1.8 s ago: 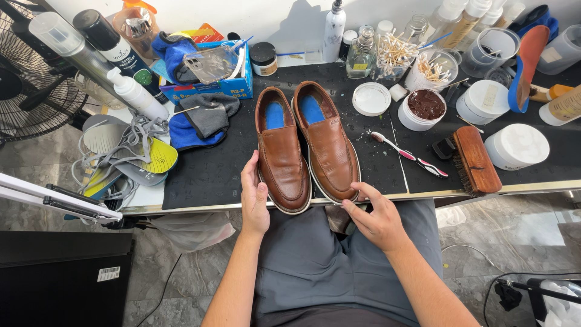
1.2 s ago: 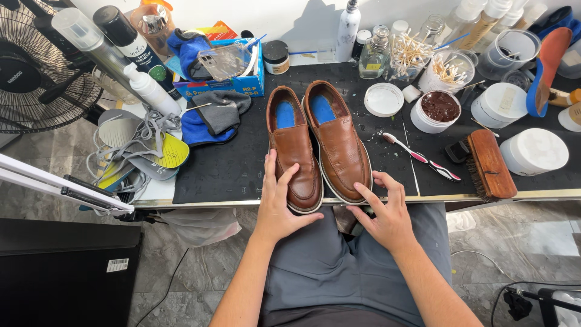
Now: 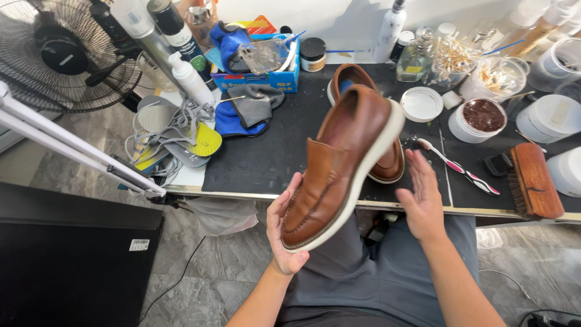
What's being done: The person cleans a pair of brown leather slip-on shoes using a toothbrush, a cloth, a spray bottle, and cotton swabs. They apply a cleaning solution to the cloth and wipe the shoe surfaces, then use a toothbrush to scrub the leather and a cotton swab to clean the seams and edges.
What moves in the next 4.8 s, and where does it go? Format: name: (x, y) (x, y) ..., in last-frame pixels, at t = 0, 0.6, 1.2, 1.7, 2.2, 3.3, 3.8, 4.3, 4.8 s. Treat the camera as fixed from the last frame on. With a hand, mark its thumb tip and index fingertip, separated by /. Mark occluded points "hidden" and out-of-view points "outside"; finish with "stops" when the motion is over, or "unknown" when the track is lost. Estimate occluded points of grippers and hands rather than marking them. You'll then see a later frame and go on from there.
brown leather slip-on shoe: (339, 169) (464, 205) (453, 197) (455, 196) (351, 200) (323, 129) stops
brown leather slip-on shoe: (379, 145) (379, 145) (379, 145) (379, 145) (379, 145) outside outside outside outside
blue and grey microfiber cloth: (247, 109) (247, 109) (247, 109) (247, 109) (247, 109) (247, 109) (250, 79) (337, 67) (422, 168)
left hand: (306, 253)/(289, 191) (387, 230)/(388, 177) (375, 186)/(372, 166) (350, 174)/(373, 167) (333, 215)/(327, 181) (274, 131)/(261, 137) (236, 76)/(226, 78) (333, 73)/(338, 47) (384, 140)/(388, 121)
right hand: (395, 190)/(413, 152) (560, 239)/(529, 185) (527, 234)/(516, 196) (536, 232)/(511, 193) (406, 188)/(428, 150) (334, 30)/outside outside (322, 104)/(357, 28) (441, 186)/(434, 163)

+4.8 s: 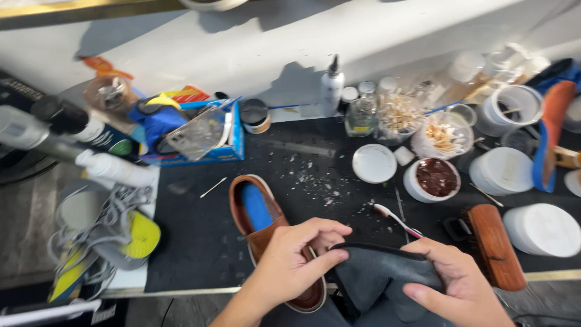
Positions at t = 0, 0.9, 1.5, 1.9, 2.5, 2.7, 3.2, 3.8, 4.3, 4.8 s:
blue and grey microfiber cloth: (386, 280) (348, 234) (353, 234) (368, 231) (374, 243) (369, 243) (380, 246) (380, 249) (382, 250) (368, 260)
white foam pump bottle: (118, 169) (118, 169) (118, 169) (113, 174) (125, 177) (172, 201) (349, 237) (354, 236) (352, 235) (305, 154)
left hand: (339, 255)/(341, 229) (187, 179)/(179, 175) (333, 187)/(330, 179) (140, 171)/(78, 177) (128, 171)/(98, 174) (194, 198)/(146, 196) (360, 251)/(354, 202) (363, 245)/(360, 210) (362, 242)/(361, 207) (309, 168)/(299, 123)
right hand: (410, 291)/(400, 257) (380, 212)/(355, 194) (378, 206)/(363, 193) (361, 227)/(360, 199) (372, 221)/(357, 209) (377, 213)/(350, 197) (390, 221)/(369, 211) (402, 220)/(372, 214) (413, 210)/(379, 204) (384, 231)/(361, 231)

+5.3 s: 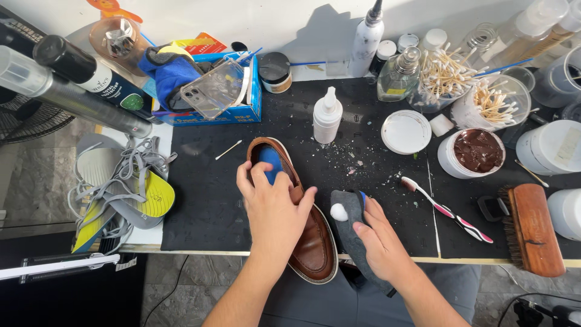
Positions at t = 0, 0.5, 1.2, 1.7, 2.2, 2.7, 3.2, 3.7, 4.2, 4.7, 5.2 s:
brown leather slip-on shoe: (301, 218) (281, 210) (282, 215) (281, 211) (282, 209) (280, 207) (293, 202) (308, 198) (319, 198) (317, 197) (309, 194)
blue and grey microfiber cloth: (356, 234) (337, 226) (327, 243) (318, 236) (318, 241) (311, 263) (347, 237) (373, 244) (382, 238) (381, 231) (386, 229)
left hand: (312, 193)/(288, 190) (278, 185)/(262, 201) (278, 188)/(264, 201) (274, 184)/(260, 198) (274, 184)/(258, 196) (272, 181)/(259, 194) (281, 185)/(278, 191) (315, 186)/(309, 186) (326, 172)/(319, 177) (327, 171)/(319, 176) (333, 173)/(322, 184)
right hand: (358, 224)/(348, 202) (307, 253)/(316, 239) (319, 234)/(318, 226) (317, 228)/(311, 222) (310, 269)/(295, 259) (316, 289)/(313, 273) (359, 205)/(340, 186) (365, 265)/(362, 251) (368, 227)/(360, 215) (354, 213)/(347, 200) (350, 229)/(350, 214)

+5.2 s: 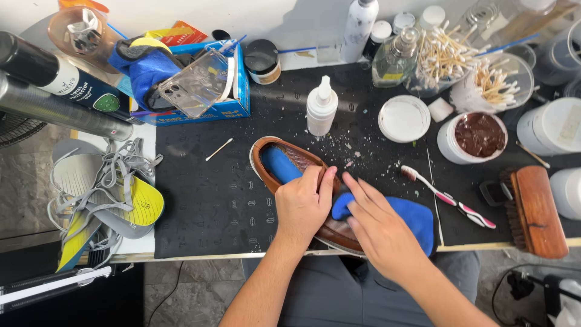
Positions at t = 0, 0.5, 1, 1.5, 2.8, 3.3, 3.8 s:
brown leather slip-on shoe: (310, 193) (309, 193) (311, 194) (307, 192) (298, 213) stops
blue and grey microfiber cloth: (390, 223) (391, 223) (394, 224) (395, 245) (360, 228) (364, 226) (354, 239)
left hand: (334, 168)/(323, 180) (333, 168)/(324, 177) (332, 167)/(322, 178) (297, 181)/(291, 191) (320, 214)/(318, 203) (321, 218)/(322, 206) (322, 217)/(325, 207)
right hand: (354, 225)/(352, 209) (351, 220)/(348, 207) (352, 219)/(350, 199) (417, 217)/(405, 192) (344, 209)/(334, 197) (362, 203)/(350, 189) (346, 226)/(333, 210)

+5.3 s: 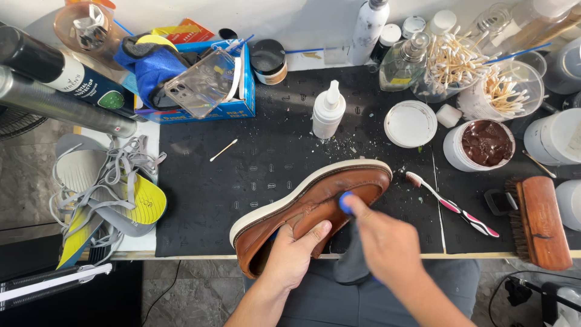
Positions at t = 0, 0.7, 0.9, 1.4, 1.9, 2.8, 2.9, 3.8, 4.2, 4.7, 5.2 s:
brown leather slip-on shoe: (309, 213) (306, 213) (307, 213) (308, 213) (297, 211) (298, 223) (297, 220) (300, 205) (306, 203) stops
blue and grey microfiber cloth: (354, 241) (350, 249) (354, 247) (347, 247) (416, 244) (389, 236) (385, 233) (402, 225) (382, 229) (378, 228) (383, 223)
left hand: (325, 224)/(326, 212) (322, 223)/(325, 208) (323, 224)/(325, 211) (325, 226)/(327, 216) (305, 233)/(305, 216) (321, 289)/(299, 262) (322, 274)/(298, 261) (319, 216)/(304, 173) (331, 231)/(304, 173) (328, 236)/(271, 163) (327, 240)/(270, 163)
right hand: (358, 225)/(347, 202) (348, 232)/(339, 209) (340, 238)/(328, 210) (346, 232)/(332, 208) (452, 229)/(436, 209) (404, 197)/(403, 185) (405, 193)/(401, 183) (447, 177)/(448, 167) (327, 216)/(325, 200) (328, 225)/(315, 211) (347, 206)/(332, 194)

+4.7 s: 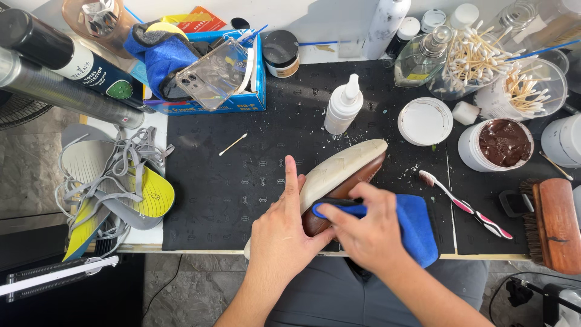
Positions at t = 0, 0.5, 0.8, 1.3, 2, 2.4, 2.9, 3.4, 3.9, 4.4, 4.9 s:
brown leather slip-on shoe: (318, 195) (319, 197) (318, 196) (318, 196) (319, 197) (311, 208) (320, 221) (330, 216) (328, 220) (328, 217) (319, 208)
blue and grey microfiber cloth: (392, 225) (397, 220) (400, 218) (397, 213) (402, 217) (408, 225) (408, 220) (421, 207) (392, 214) (395, 234) (416, 214)
left hand: (339, 232)/(282, 157) (339, 236)/(281, 157) (339, 236)/(284, 158) (336, 232)/(284, 157) (338, 233)/(282, 155) (315, 233)/(269, 142) (317, 237)/(288, 153) (343, 252)/(287, 163) (348, 258)/(292, 178) (347, 255)/(291, 176) (335, 238)/(279, 175)
right hand: (339, 221)/(327, 206) (359, 201)/(345, 190) (345, 214)/(328, 207) (359, 199)/(343, 197) (338, 221)/(323, 210) (455, 211)/(444, 199) (461, 198)/(444, 185) (480, 195)/(468, 174) (388, 205)/(380, 186) (359, 242)/(346, 212) (388, 201)/(400, 179)

